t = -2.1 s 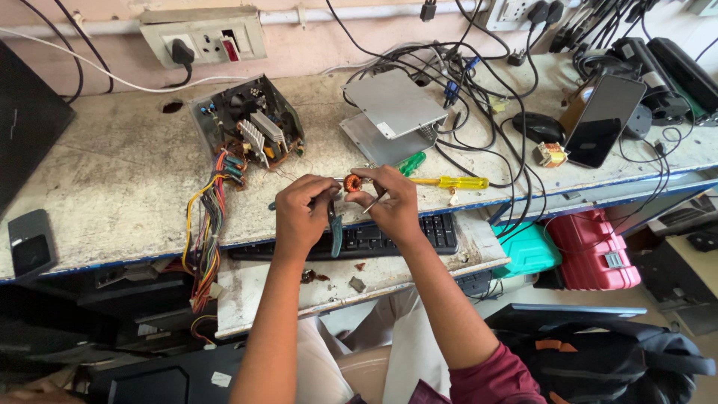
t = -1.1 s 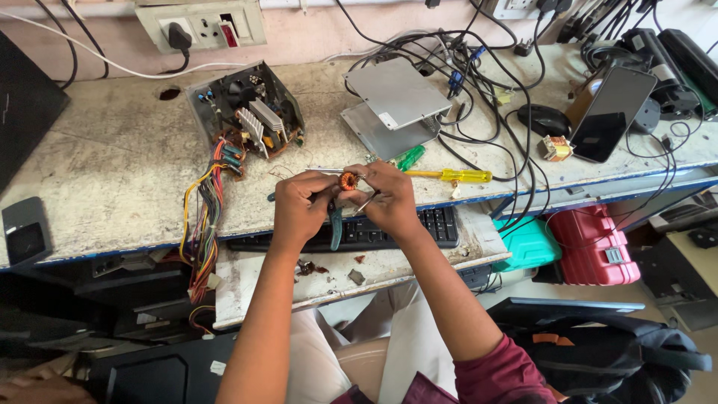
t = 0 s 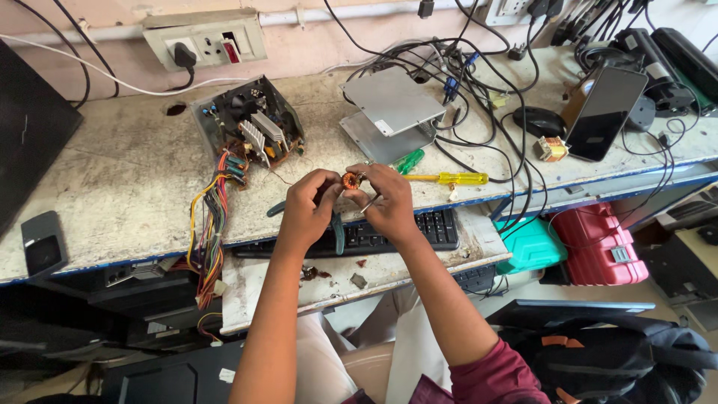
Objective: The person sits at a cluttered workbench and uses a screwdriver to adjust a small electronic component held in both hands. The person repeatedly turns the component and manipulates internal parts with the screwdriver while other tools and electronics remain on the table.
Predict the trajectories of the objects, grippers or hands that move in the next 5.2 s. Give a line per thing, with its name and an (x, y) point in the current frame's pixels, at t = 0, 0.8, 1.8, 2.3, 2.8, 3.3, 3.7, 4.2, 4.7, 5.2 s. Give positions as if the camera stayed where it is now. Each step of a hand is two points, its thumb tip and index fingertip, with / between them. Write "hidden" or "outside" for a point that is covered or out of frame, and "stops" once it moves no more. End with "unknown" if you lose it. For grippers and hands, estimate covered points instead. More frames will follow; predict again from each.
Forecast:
right hand: (341, 195)/(350, 169) (339, 208)/(341, 181) (343, 205)/(351, 176) (342, 209)/(350, 181) (343, 197)/(354, 172) (342, 202)/(353, 174) (342, 200)/(353, 174) (345, 194)/(358, 168) (342, 202)/(353, 180) (346, 189)/(358, 167)

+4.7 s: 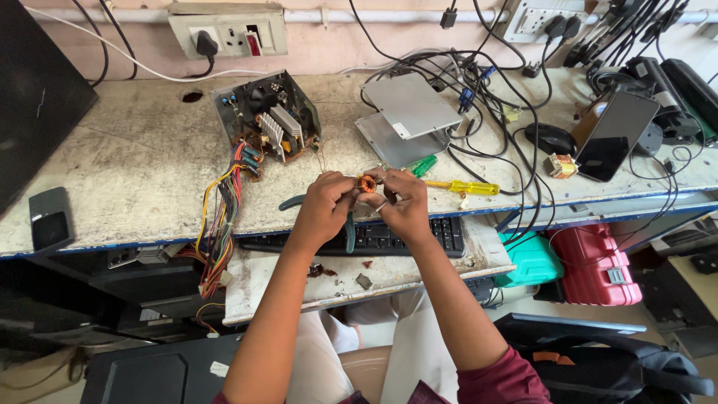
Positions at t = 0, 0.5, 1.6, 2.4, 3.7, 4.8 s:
thin metal screwdriver: (381, 205) (388, 201) (385, 200) (369, 204) stops
left hand: (353, 194)/(357, 189) (357, 188)/(364, 183) (353, 179)/(358, 166) (357, 184)/(351, 179) (342, 180)/(342, 178) (346, 178)/(347, 170)
right hand: (357, 199)/(369, 178) (362, 186)/(374, 166) (361, 188)/(370, 168) (359, 194)/(358, 171) stops

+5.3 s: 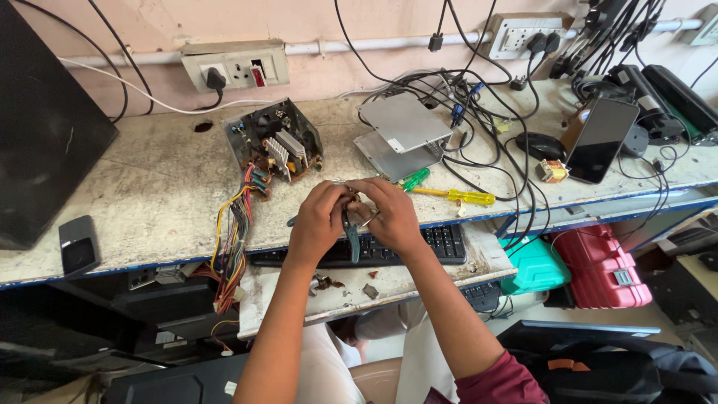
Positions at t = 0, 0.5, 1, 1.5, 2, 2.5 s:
left hand: (340, 201)/(346, 191) (340, 190)/(336, 193) (340, 195)/(342, 185) (344, 198)/(337, 194) (347, 198)/(338, 198) (326, 194)/(328, 198)
right hand: (349, 206)/(349, 182) (350, 206)/(363, 193) (356, 201)/(354, 173) (357, 206)/(349, 182) (353, 216)/(351, 183) (359, 207)/(360, 183)

